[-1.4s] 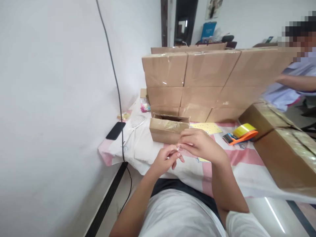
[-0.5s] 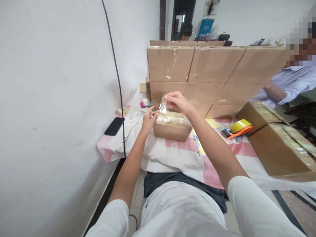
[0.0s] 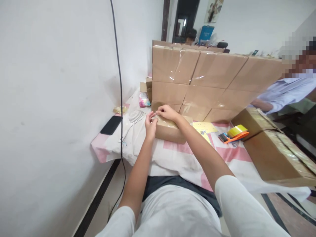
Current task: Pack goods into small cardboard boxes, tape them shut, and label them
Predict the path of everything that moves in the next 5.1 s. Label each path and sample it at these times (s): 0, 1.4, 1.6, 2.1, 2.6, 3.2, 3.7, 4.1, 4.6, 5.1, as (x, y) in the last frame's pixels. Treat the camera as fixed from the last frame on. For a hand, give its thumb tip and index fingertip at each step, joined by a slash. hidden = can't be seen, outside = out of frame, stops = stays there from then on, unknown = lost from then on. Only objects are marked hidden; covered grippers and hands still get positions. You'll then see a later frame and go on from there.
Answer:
small taped cardboard box: (171, 130) (171, 130) (171, 130) (172, 128) (175, 128) (175, 125) (186, 123) stops
small white label sticker: hidden hidden hidden hidden hidden (203, 132) (207, 131) (211, 130) (214, 128) (214, 129)
left hand: (156, 118)/(153, 112) (157, 121)/(160, 118) (157, 121)/(160, 120) (163, 129)/(163, 125) (161, 130)/(160, 125) (161, 130)/(157, 124) (166, 132)/(165, 127) (208, 140)/(214, 142) (206, 144)/(210, 146) (204, 143)/(207, 145)
right hand: (157, 113)/(161, 116) (158, 112)/(161, 115) (158, 113)/(160, 110) (164, 105)/(165, 108) (218, 137)/(216, 138) (204, 134)/(202, 133) (208, 130)/(208, 134) (210, 131)/(211, 133) (215, 128)/(214, 130) (214, 128)/(213, 133)

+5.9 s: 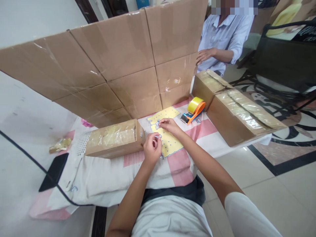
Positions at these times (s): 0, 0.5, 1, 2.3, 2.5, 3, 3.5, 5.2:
small taped cardboard box: (116, 140) (116, 140) (114, 141) (113, 144) (113, 144) (113, 144) (110, 144) hidden
small white label sticker: (159, 124) (145, 132) (142, 136) hidden hidden hidden hidden hidden
left hand: (159, 139)/(160, 137) (107, 153)/(104, 152) unknown
right hand: (157, 125)/(159, 126) (144, 131)/(150, 133) (140, 135)/(146, 138) (141, 137)/(139, 146) (141, 139)/(140, 146) (139, 145)/(139, 134) (136, 147)/(139, 131) unknown

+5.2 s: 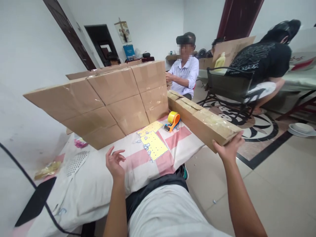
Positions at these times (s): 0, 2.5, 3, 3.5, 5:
small cardboard box with flaps: hidden (114, 165) (115, 161) stops
pink and blue packet: (81, 142) (81, 142) (81, 138) hidden (118, 160)

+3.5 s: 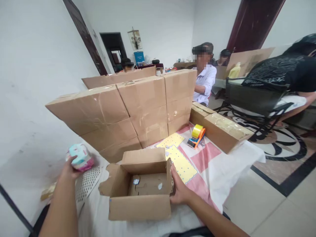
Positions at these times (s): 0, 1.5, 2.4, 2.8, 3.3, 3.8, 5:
small cardboard box with flaps: (140, 184) (141, 189) (143, 184) (140, 175) (136, 174) stops
orange tape dispenser with yellow roll: (197, 136) (197, 136) (197, 136) (193, 133) (191, 138) (190, 140) hidden
right hand: (163, 204)/(165, 162) (166, 205)/(162, 179) (181, 168)/(177, 154) (201, 129)/(198, 132) (193, 133)/(193, 137) (196, 135)/(194, 141) unknown

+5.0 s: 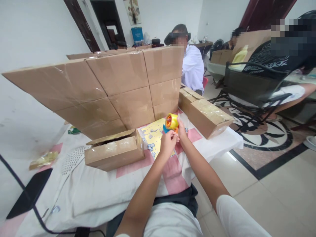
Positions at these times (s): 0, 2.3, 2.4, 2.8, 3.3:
strip of clear tape: hidden (161, 144) (157, 142) (153, 143) (140, 152)
left hand: (177, 135)/(178, 137) (162, 143)/(160, 145) (158, 142)/(157, 142) (155, 145)/(152, 140) (142, 158)/(140, 152)

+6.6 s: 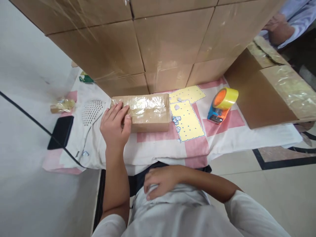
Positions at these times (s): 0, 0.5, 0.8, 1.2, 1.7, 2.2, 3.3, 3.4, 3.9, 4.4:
small cardboard box with flaps: (142, 113) (141, 111) (143, 111) (148, 112) (148, 115) (147, 115) (148, 116) (148, 116) (150, 114) (149, 113)
small white label sticker: hidden hidden (175, 118) (178, 113) (181, 111) (169, 118) (170, 118) (169, 118) stops
right hand: (149, 196)/(151, 193) (182, 117)/(180, 118) (179, 118)/(176, 117) (181, 114)/(176, 113) (182, 113)/(176, 110) (174, 119)/(166, 111) (171, 119)/(166, 107) (169, 118)/(168, 106) (170, 122)/(163, 119) (170, 127)/(165, 112)

